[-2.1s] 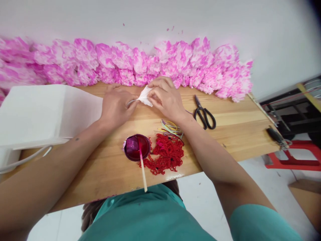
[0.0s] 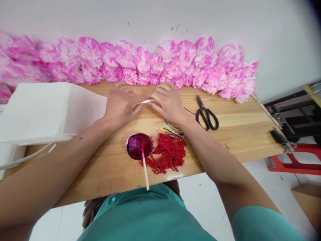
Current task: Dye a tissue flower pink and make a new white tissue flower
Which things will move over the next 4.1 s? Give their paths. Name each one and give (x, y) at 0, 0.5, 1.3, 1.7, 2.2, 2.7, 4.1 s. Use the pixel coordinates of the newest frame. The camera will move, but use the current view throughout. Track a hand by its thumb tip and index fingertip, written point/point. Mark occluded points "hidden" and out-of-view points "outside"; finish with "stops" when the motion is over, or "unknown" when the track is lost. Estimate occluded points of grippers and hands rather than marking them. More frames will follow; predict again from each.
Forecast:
left hand: (143, 103)/(143, 106) (143, 98)/(142, 100) (142, 98)/(139, 103) (134, 92)/(135, 97) (141, 98)/(141, 101) stops
right hand: (146, 104)/(146, 100) (149, 102)/(149, 101) (148, 102)/(150, 103) (152, 99)/(154, 99) (150, 102)/(151, 102) stops

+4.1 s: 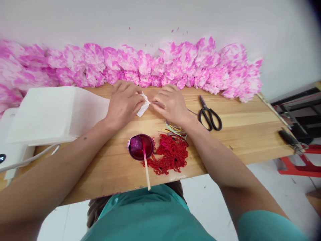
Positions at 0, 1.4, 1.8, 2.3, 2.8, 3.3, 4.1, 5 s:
white pleated tissue: (145, 105) (146, 100) (146, 98) (147, 98) (145, 99) (147, 97) (146, 104) (146, 101)
purple twist tie: (193, 112) (193, 112) (193, 112) (193, 112) (193, 112) (193, 112) (193, 112) (184, 108)
left hand: (145, 100)/(143, 103) (145, 99)/(143, 101) (139, 96)/(138, 100) (144, 99)/(142, 100) (146, 100)/(145, 102) (141, 98)/(139, 100) (148, 103)/(149, 104) (139, 103)/(138, 102)
right hand: (150, 103)/(151, 104) (151, 102)/(153, 105) (153, 100)/(156, 102) (153, 100)/(155, 103) (150, 102)/(152, 105) (153, 101)/(156, 103) (151, 105)/(154, 106) (185, 107)/(185, 110)

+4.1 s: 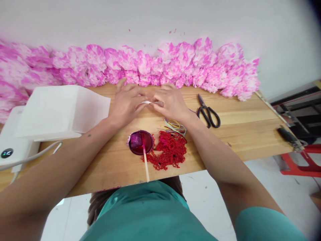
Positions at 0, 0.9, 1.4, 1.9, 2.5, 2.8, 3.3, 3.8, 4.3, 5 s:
white pleated tissue: (146, 102) (146, 100) (148, 98) (147, 93) (144, 89) (145, 88) (150, 93) (150, 94) (147, 91) (148, 90)
purple twist tie: (193, 111) (182, 105) (183, 104) (152, 84) (141, 95) (141, 93) (145, 97) (143, 100) (142, 96) (145, 95)
left hand: (148, 101)/(148, 103) (139, 101)/(138, 101) (140, 100)/(140, 101) (138, 95)/(140, 97) (137, 95)/(138, 99) (136, 94)/(138, 97) (141, 96)/(142, 102) (141, 96)/(141, 101) (138, 95)/(140, 98) (142, 94)/(144, 95)
right hand: (151, 103)/(154, 104) (183, 104)/(183, 107) (191, 106)/(191, 108) (157, 78)/(161, 85) (141, 99)/(143, 78) (139, 94)/(148, 75) (145, 95)/(143, 84) (145, 98)/(145, 96) (138, 100)/(140, 96) (147, 95)/(150, 103)

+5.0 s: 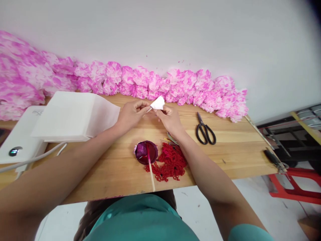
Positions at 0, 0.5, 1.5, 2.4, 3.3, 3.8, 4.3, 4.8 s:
white pleated tissue: (156, 104) (150, 106) (148, 109) stops
right hand: (155, 109)/(156, 115) (152, 112)/(152, 117) (151, 111)/(151, 114) (150, 111)/(151, 114) (150, 113)/(149, 114) (153, 110)/(151, 109) (153, 111)/(149, 106) (150, 111)/(147, 114)

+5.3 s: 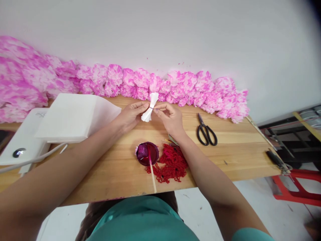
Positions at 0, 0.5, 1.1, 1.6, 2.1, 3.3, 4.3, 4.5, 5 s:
white pleated tissue: (150, 108) (154, 107) (154, 115) (152, 118) (149, 118) (150, 118) (152, 114) (154, 113) (154, 110)
purple twist tie: (151, 108) (154, 107) (153, 110) (152, 112) (150, 113) (151, 114) (153, 113) (154, 111) (154, 110)
left hand: (153, 105)/(152, 108) (153, 106)/(152, 106) (154, 114)/(154, 112) (151, 113)/(150, 115) (149, 115)/(149, 117) (149, 115)/(149, 116) (147, 114)/(144, 118) (147, 115)/(144, 118) (153, 111)/(147, 117)
right hand: (154, 110)/(153, 111) (157, 107)/(159, 109) (153, 110)/(154, 114) (153, 112)/(152, 113) (151, 114)/(150, 116) (154, 113)/(153, 117) (159, 110)/(159, 114) (160, 109)/(160, 112) (159, 108)/(158, 111)

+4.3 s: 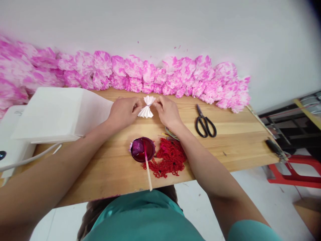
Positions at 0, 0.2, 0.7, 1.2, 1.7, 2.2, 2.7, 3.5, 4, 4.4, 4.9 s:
white pleated tissue: (147, 107) (149, 105) (149, 103) (145, 104) (145, 104) (145, 102) (143, 102) (146, 106) (148, 105) (148, 105) (149, 109)
left hand: (142, 107)/(139, 112) (141, 109)/(138, 112) (147, 104)/(142, 110) (143, 107)/(141, 114) (143, 107)/(142, 112) (145, 106)/(141, 110) (141, 106)/(141, 110) (145, 109)/(144, 113) (143, 111)/(142, 114) (144, 108)/(143, 112) (147, 106)/(147, 110)
right hand: (154, 102)/(154, 107) (156, 101)/(156, 105) (154, 100)/(154, 104) (151, 99)/(147, 102) (148, 107)/(146, 98) (149, 108)/(144, 96) (146, 107)/(145, 93) (147, 102)/(150, 105) (150, 101)/(154, 105) (150, 100)/(153, 104) (147, 100)/(151, 104)

